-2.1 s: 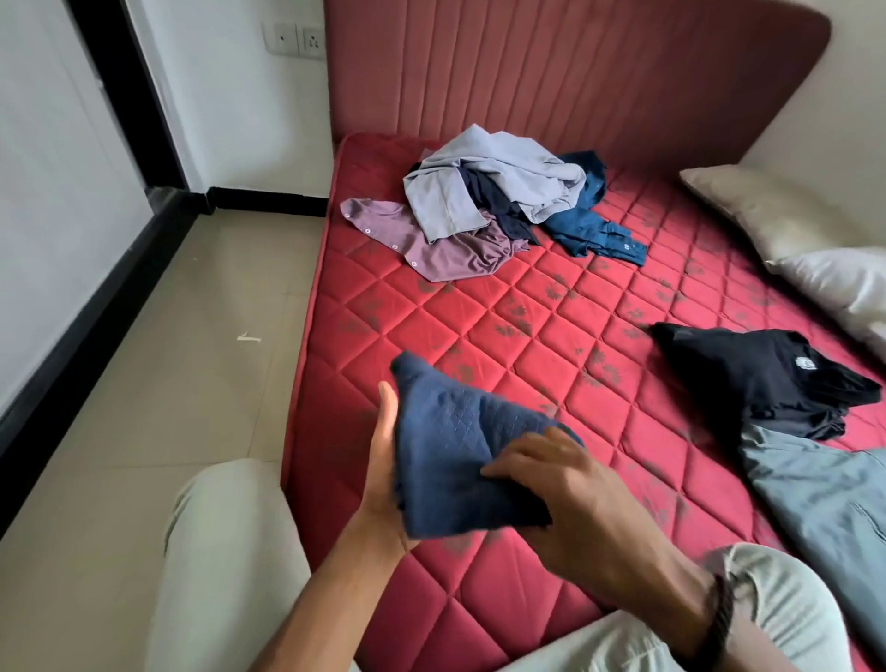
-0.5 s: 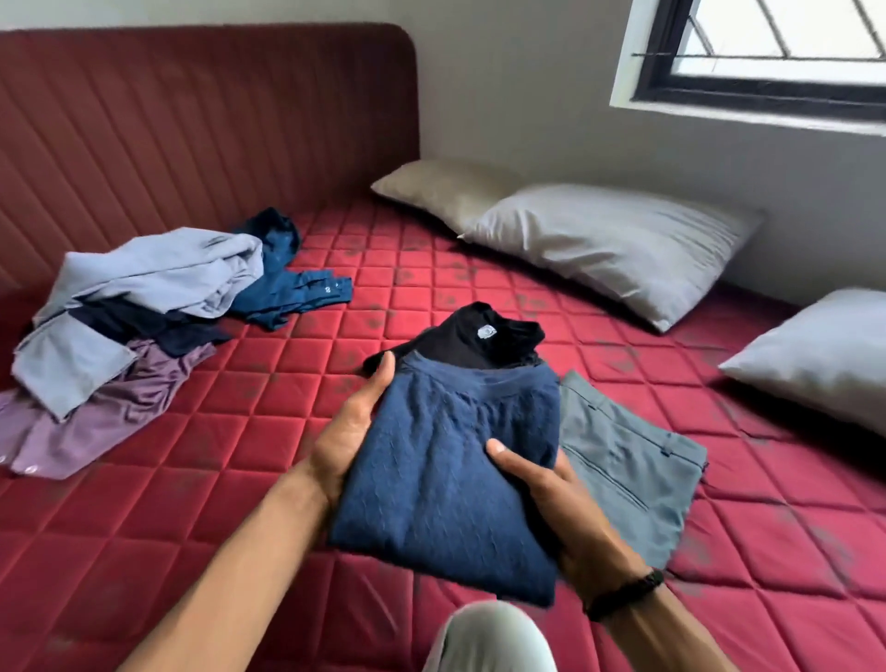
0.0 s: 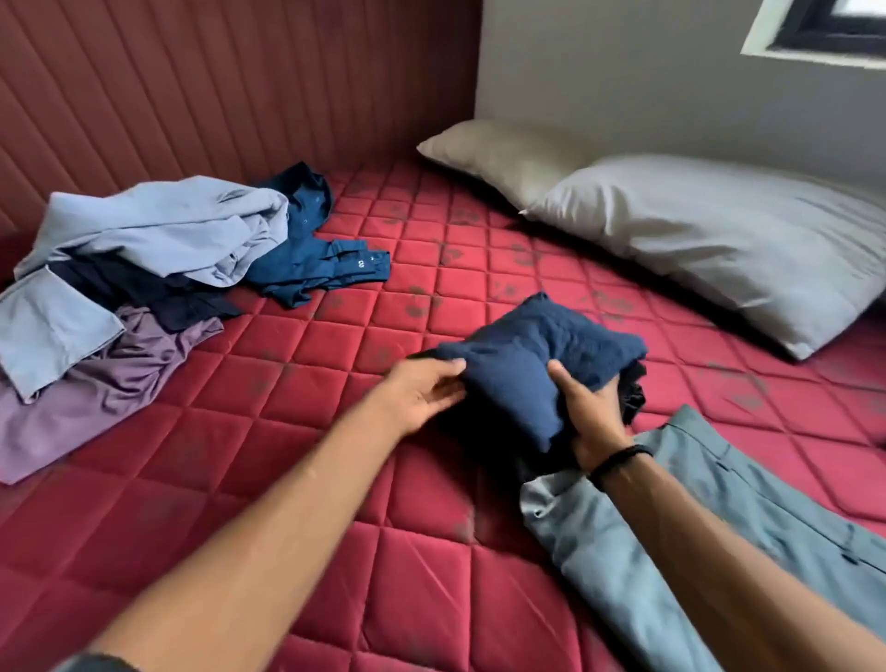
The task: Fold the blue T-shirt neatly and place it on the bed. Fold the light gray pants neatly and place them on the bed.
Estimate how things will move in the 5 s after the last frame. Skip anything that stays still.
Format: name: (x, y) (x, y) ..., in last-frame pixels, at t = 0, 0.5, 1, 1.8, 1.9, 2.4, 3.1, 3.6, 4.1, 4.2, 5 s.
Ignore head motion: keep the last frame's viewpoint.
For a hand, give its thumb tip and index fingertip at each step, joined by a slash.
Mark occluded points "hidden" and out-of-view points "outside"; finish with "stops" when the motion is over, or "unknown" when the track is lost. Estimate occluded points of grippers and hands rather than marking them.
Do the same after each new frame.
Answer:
blue T-shirt: (537, 358) (557, 359) (542, 340) stops
light gray pants: (159, 236) (159, 236) (159, 236) (159, 236) (159, 236) (159, 236) (195, 328) (262, 482) (223, 625) (171, 613) outside
left hand: (466, 369)/(461, 363) (401, 449)/(405, 456) (182, 587)/(164, 533) outside outside (39, 405)/(34, 368) unknown
right hand: (545, 357)/(576, 343) (565, 381)/(588, 391) (163, 636)/(226, 539) (17, 488)/(69, 457) (23, 482)/(67, 461) (54, 473)/(69, 468) (117, 554)/(113, 553) outside outside outside unknown

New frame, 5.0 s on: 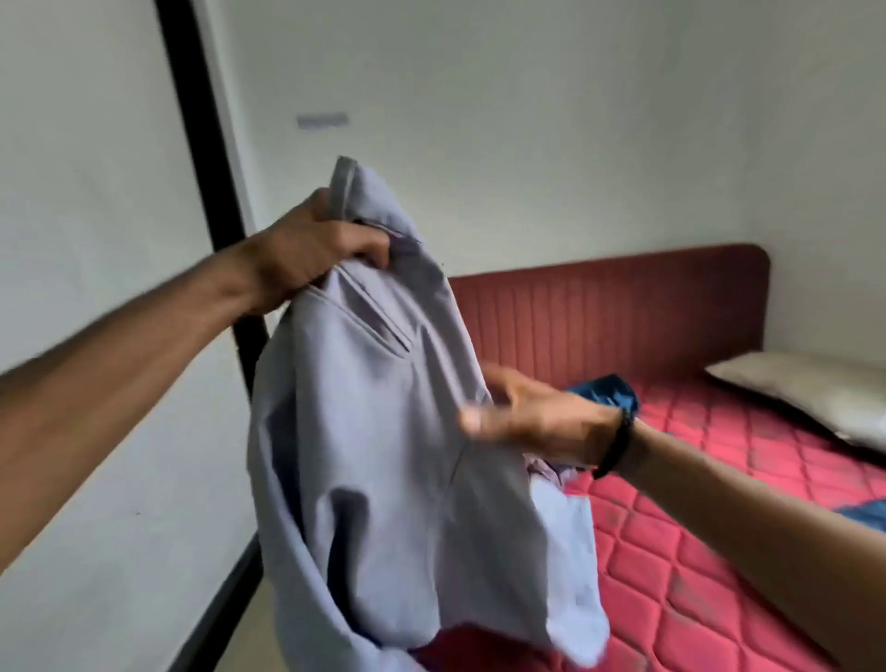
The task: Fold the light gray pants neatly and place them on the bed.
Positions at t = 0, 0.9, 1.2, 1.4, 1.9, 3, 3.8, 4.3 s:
light gray pants: (401, 457) (499, 357) (516, 271) (559, 209) (601, 206) (473, 339) (456, 318) (548, 298)
left hand: (390, 261)/(387, 262) (203, 125)/(176, 110) outside outside outside (469, 161)/(458, 155) (345, 70)/(337, 63) (370, 191)/(340, 200)
right hand: (447, 411)/(419, 377) (781, 79)/(818, 83) outside outside outside (519, 164)/(516, 159) (524, 323)/(514, 322) (677, 138)/(703, 146)

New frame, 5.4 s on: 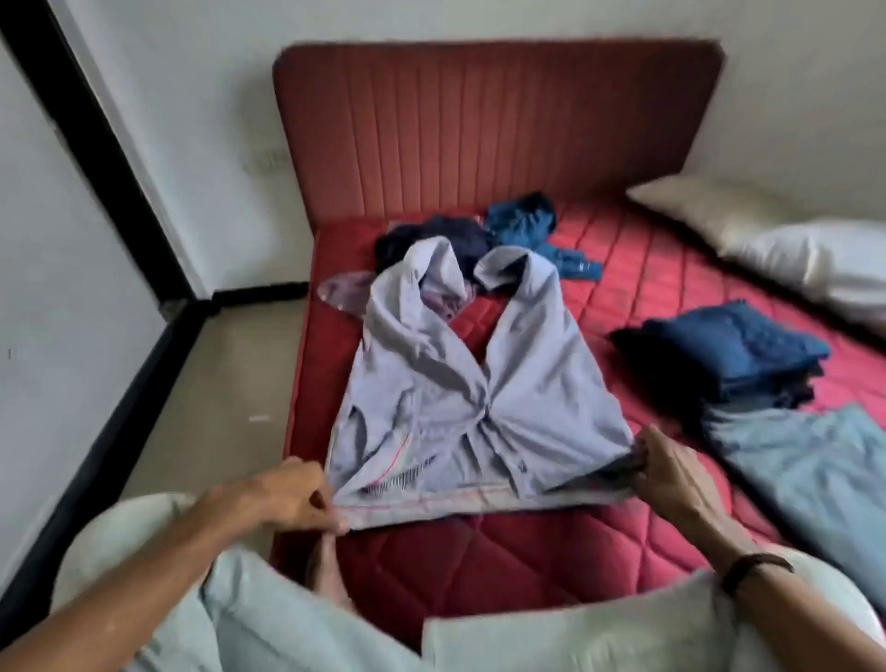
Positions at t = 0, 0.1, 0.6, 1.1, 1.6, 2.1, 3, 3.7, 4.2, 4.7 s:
left hand: (355, 515)/(313, 515) (376, 501)/(323, 512) (409, 448)/(396, 441) (428, 423)/(433, 417) (465, 454)/(465, 450) (470, 463)/(474, 457) (467, 464)/(471, 461) (468, 471)/(476, 464) (486, 475)/(474, 472) (485, 455)/(490, 450)
right hand: (628, 477)/(634, 458) (622, 514)/(624, 474) (546, 497)/(525, 478) (500, 454)/(488, 443) (491, 485)/(471, 466) (477, 483)/(466, 475) (482, 486)/(468, 477) (485, 471)/(487, 472) (513, 462)/(509, 458) (512, 461)/(503, 453)

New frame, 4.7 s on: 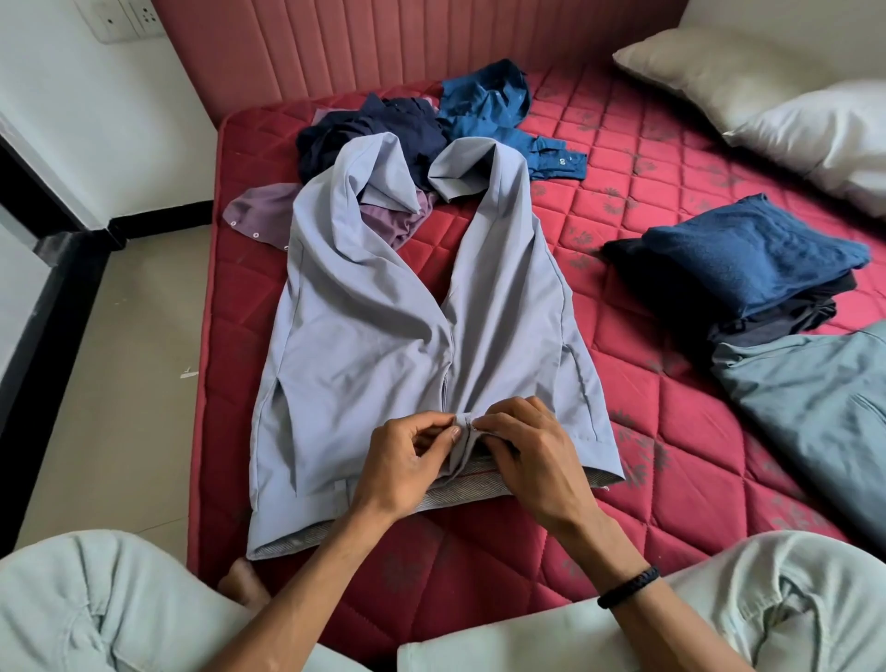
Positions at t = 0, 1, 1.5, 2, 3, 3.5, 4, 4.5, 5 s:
light gray pants: (443, 346) (440, 344) (439, 344) (436, 361) (429, 347) (426, 373) (430, 366) (423, 365) outside
left hand: (453, 429)/(459, 422) (461, 445)/(470, 446) (455, 449)/(482, 427) (361, 499)/(412, 477) (418, 350)/(423, 324) (422, 360)/(417, 331) (427, 364)/(420, 336) (279, 521)/(319, 468) unknown
right hand: (488, 432)/(476, 423) (497, 443)/(481, 414) (508, 434)/(481, 412) (516, 486)/(487, 476) (432, 363)/(430, 367) (422, 443)/(424, 444) (422, 448)/(421, 453) (575, 471)/(533, 434) outside

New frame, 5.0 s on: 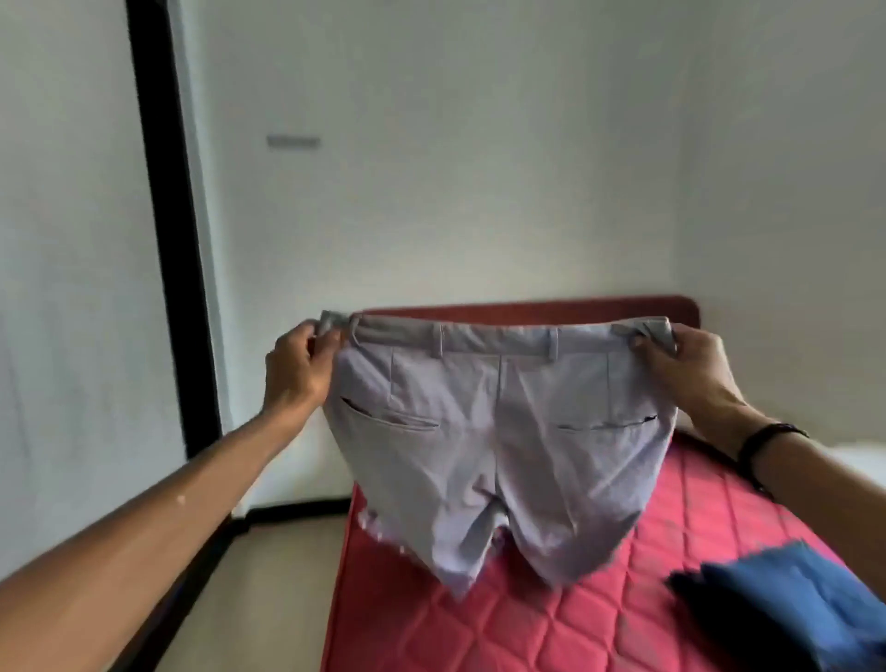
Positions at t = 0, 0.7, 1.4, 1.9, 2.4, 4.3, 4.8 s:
light gray pants: (498, 443) (487, 76) hidden hidden (582, 40) hidden hidden
left hand: (337, 331)/(329, 356) outside unknown
right hand: (633, 343)/(634, 353) outside unknown

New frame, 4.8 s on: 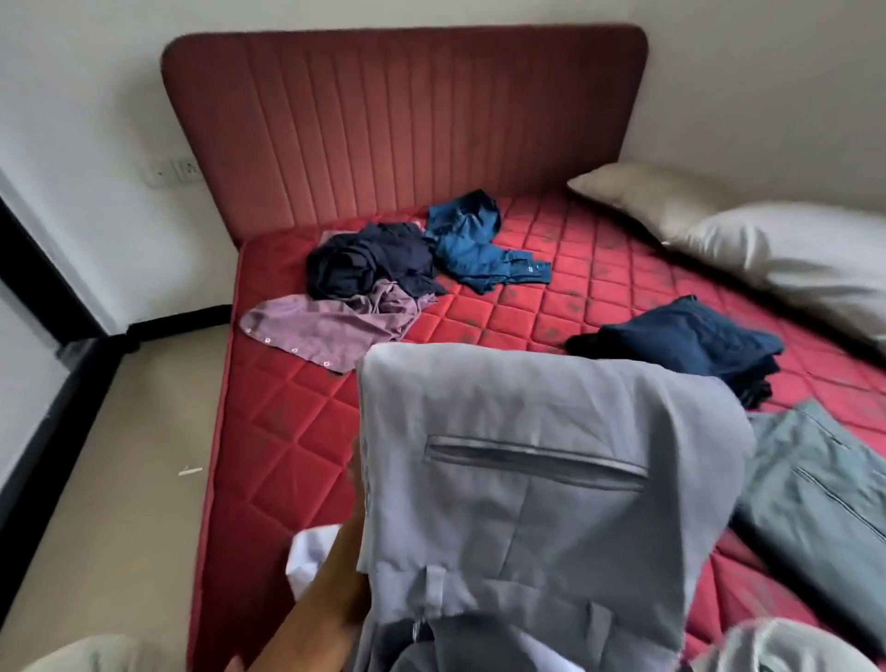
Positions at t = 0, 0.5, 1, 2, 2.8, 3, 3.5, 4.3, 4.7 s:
light gray pants: hidden (468, 393) (468, 378) (471, 428) (458, 426) (456, 425) (462, 428) (459, 429) (463, 405)

